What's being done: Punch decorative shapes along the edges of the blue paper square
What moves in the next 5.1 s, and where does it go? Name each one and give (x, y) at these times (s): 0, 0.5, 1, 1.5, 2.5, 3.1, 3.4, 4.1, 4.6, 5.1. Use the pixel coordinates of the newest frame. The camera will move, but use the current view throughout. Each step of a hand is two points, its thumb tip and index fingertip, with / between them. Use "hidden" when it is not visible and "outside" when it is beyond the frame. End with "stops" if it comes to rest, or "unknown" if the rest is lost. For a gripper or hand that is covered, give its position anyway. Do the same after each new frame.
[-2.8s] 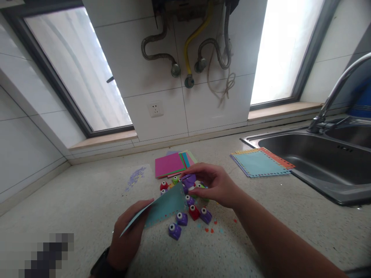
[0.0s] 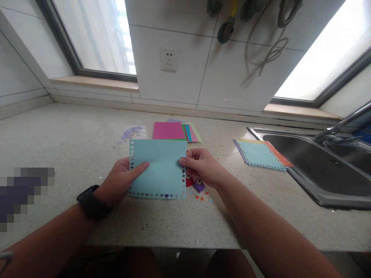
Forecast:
light blue paper square: (158, 169) (157, 168) (153, 162) (150, 157) (153, 157) (153, 157) (152, 157) (150, 156) (140, 148) (143, 150)
purple craft punch: (184, 161) (190, 155) (181, 157) stops
left hand: (151, 163)/(152, 160) (150, 162)/(151, 160) (147, 158)/(147, 156) (143, 155)/(144, 150) (142, 154)/(145, 150) (142, 155)/(145, 151) (143, 155)/(145, 151) (142, 153)/(143, 149) (135, 149)/(136, 142) (138, 150)/(139, 144)
right hand: (179, 160)/(189, 166) (187, 150)/(191, 157) (190, 155)/(192, 159) (191, 175)/(194, 175) (188, 167)/(189, 168) (186, 163)/(184, 164) (186, 163)/(184, 165) (189, 159)/(184, 159) (189, 155)/(183, 149) (195, 162)/(187, 158)

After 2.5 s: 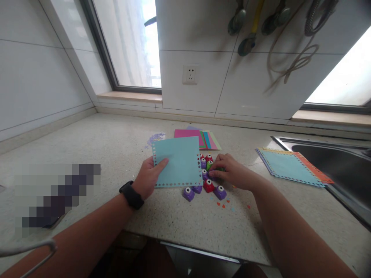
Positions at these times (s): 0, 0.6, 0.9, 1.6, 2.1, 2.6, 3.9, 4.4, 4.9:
light blue paper square: (177, 162) (177, 162) (177, 162) (175, 161) (166, 153) (169, 155) (181, 174) stops
green craft punch: (210, 166) (210, 166) (210, 166) (210, 166) (210, 166) (210, 166) (228, 143) (229, 144) (227, 150)
left hand: (169, 159)/(170, 155) (169, 159)/(170, 156) (170, 159)/(170, 156) (169, 158)/(168, 154) (163, 154)/(163, 148) (165, 155)/(165, 150) (175, 168)/(173, 168) stops
right hand: (209, 173)/(209, 175) (207, 170)/(204, 171) (206, 170)/(204, 171) (210, 166)/(205, 166) (209, 163)/(204, 156) (215, 170)/(207, 165) (225, 150)/(225, 134) (229, 149)/(230, 142) (225, 157)/(226, 146)

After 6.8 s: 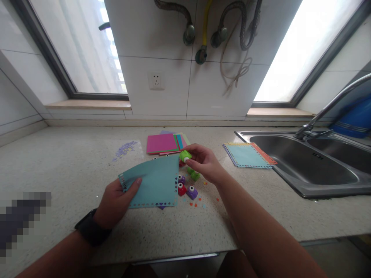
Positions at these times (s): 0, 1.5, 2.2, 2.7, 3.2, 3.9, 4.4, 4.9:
green craft punch: (185, 157) (174, 170) stops
right hand: (185, 162)/(184, 152) (173, 170)/(177, 173) stops

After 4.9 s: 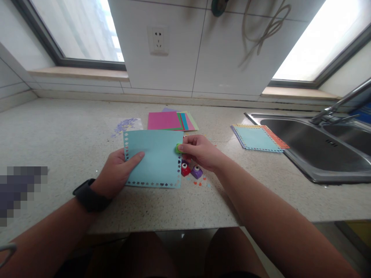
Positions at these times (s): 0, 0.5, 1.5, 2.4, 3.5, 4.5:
light blue paper square: (153, 159) (153, 159) (153, 159) (151, 156) (131, 139) (141, 141)
green craft punch: (178, 149) (178, 148) (180, 148) (191, 152) stops
left hand: (146, 153)/(146, 153) (145, 154)/(146, 152) (146, 154)/(146, 152) (144, 151)/(144, 151) (126, 138)/(126, 135) (128, 144)/(131, 141)
right hand: (177, 148)/(185, 151) (176, 148)/(185, 152) (177, 149)/(187, 151) (187, 154)/(187, 154) (197, 134)/(193, 130) (181, 145)/(184, 147)

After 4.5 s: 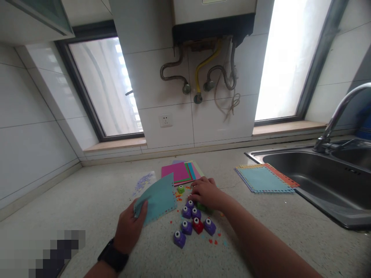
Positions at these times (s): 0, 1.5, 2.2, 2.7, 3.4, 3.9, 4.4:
light blue paper square: (157, 199) (166, 209) (166, 210) (164, 211) (167, 219) stops
red craft punch: hidden (193, 186) (192, 192) (191, 192) (190, 196) (189, 198) (189, 199)
left hand: (147, 204)/(148, 200) (153, 217)/(157, 208) (154, 216)/(159, 210) (156, 209)/(157, 208) (162, 211)/(162, 209) stops
right hand: (190, 197)/(193, 199) (193, 196)/(191, 182) (191, 203)/(186, 187) (190, 197)/(188, 191) (188, 194)/(190, 200) (186, 197)/(192, 203) (186, 198)/(193, 203)

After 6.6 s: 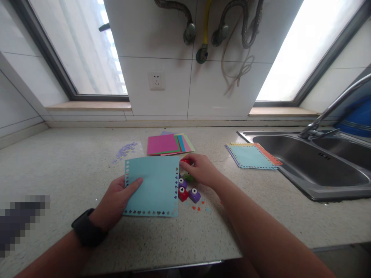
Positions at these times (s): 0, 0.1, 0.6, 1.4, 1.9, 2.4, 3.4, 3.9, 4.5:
light blue paper square: (152, 186) (152, 186) (147, 179) (135, 170) (136, 170) (139, 173) (151, 181) (152, 182) (153, 184)
purple craft punch: (170, 195) (170, 195) (170, 195) (170, 195) (171, 184) (173, 179) (193, 153) (192, 156) (187, 160)
left hand: (145, 180)/(145, 179) (145, 180)/(145, 179) (140, 176)/(140, 172) (130, 169)/(130, 165) (131, 168)/(131, 165) (132, 171)/(133, 167) (135, 188)/(140, 180) (135, 190)/(143, 180) (137, 190)/(144, 182)
right hand: (181, 162)/(181, 165) (180, 164)/(181, 166) (178, 169)/(183, 171) (173, 198)/(168, 175) (169, 190)/(168, 174) (174, 182)/(170, 176) (191, 166)/(193, 145) (191, 169)/(192, 147) (185, 174)/(182, 153)

